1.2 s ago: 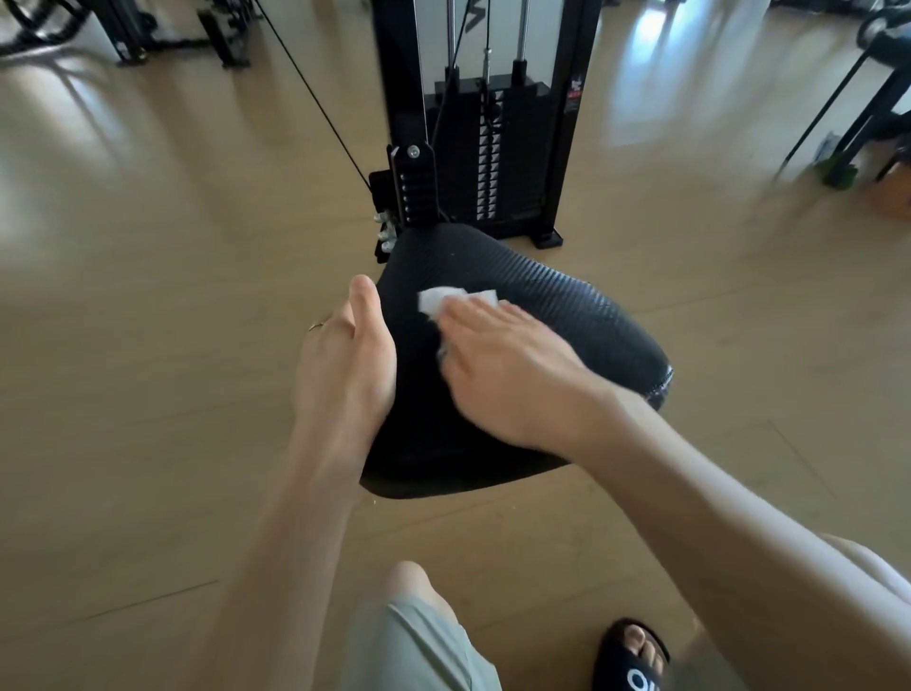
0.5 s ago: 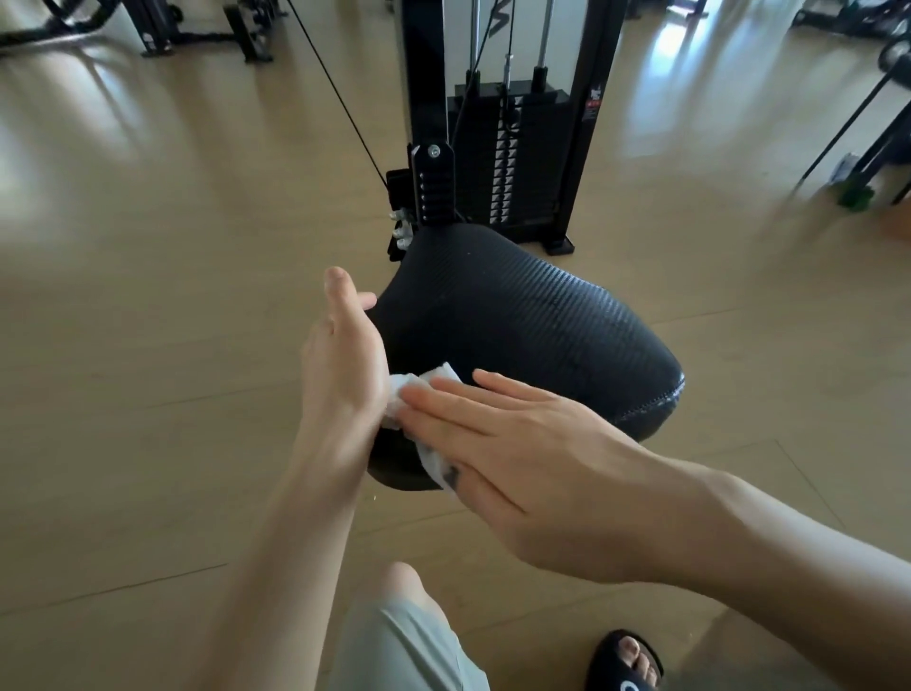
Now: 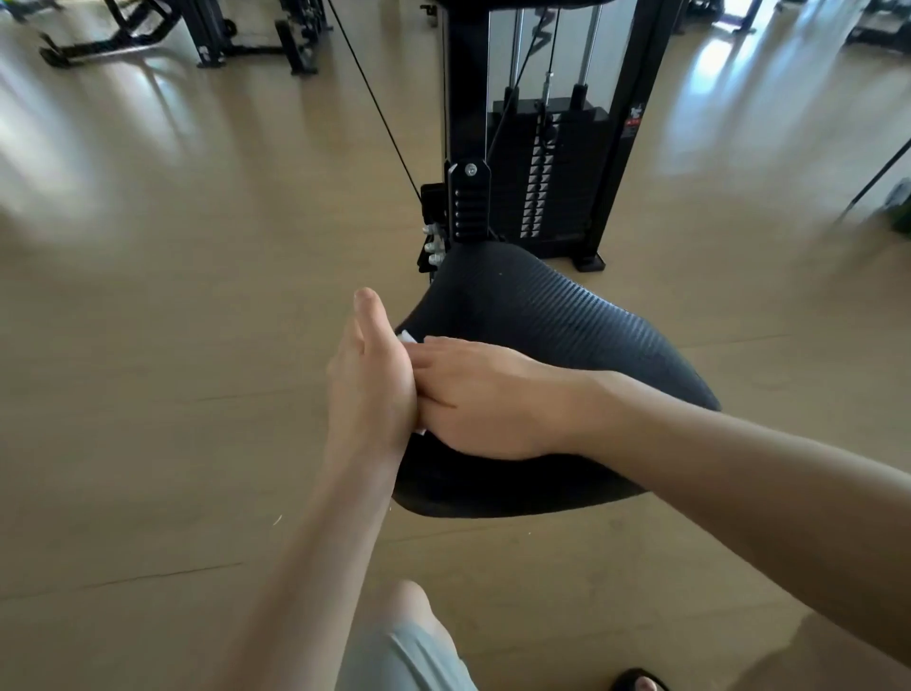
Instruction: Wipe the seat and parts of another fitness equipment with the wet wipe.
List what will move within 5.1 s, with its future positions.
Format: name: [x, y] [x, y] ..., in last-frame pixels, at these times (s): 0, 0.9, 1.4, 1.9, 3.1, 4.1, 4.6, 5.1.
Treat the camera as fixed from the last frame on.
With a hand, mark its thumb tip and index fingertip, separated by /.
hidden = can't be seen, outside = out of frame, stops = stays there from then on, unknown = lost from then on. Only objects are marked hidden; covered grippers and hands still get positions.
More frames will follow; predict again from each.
white wet wipe: [408, 341] [420, 300] [571, 269] [599, 291] [455, 401] [499, 237] [464, 294] [409, 385]
left hand: [357, 288]/[409, 316] [373, 295]/[406, 322] [379, 291]/[409, 314] [382, 294]/[399, 317] [340, 307]/[400, 327] [313, 322]/[359, 315] [284, 336]/[347, 318] [296, 335]/[357, 321]
right hand: [413, 392]/[379, 381] [435, 333]/[412, 303] [566, 292]/[563, 275] [591, 315]/[591, 285] [475, 471]/[463, 401] [486, 264]/[498, 243] [390, 421]/[351, 379] [427, 436]/[400, 373]

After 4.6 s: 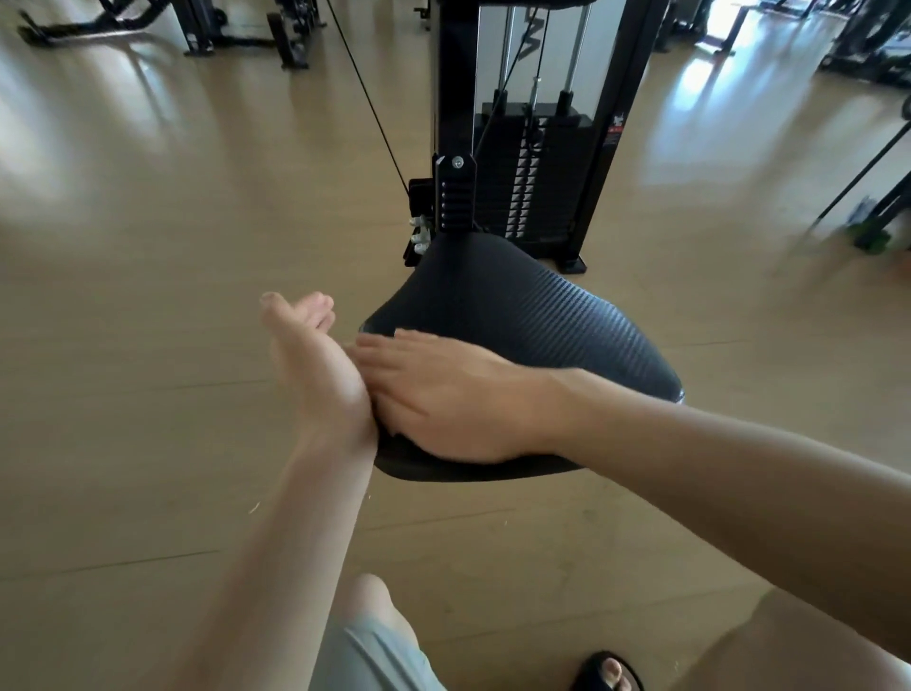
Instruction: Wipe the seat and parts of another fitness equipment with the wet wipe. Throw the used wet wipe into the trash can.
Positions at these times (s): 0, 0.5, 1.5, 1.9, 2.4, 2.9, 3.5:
white wet wipe: [448, 275] [392, 353] [582, 318] [739, 197] hidden outside outside
left hand: [272, 304]/[334, 292] [283, 304]/[343, 296] [418, 277]/[393, 294] [760, 80]/[665, 137] unknown
right hand: [372, 388]/[335, 349] [407, 400]/[383, 344] [590, 352]/[578, 336] [749, 161]/[757, 199] unknown

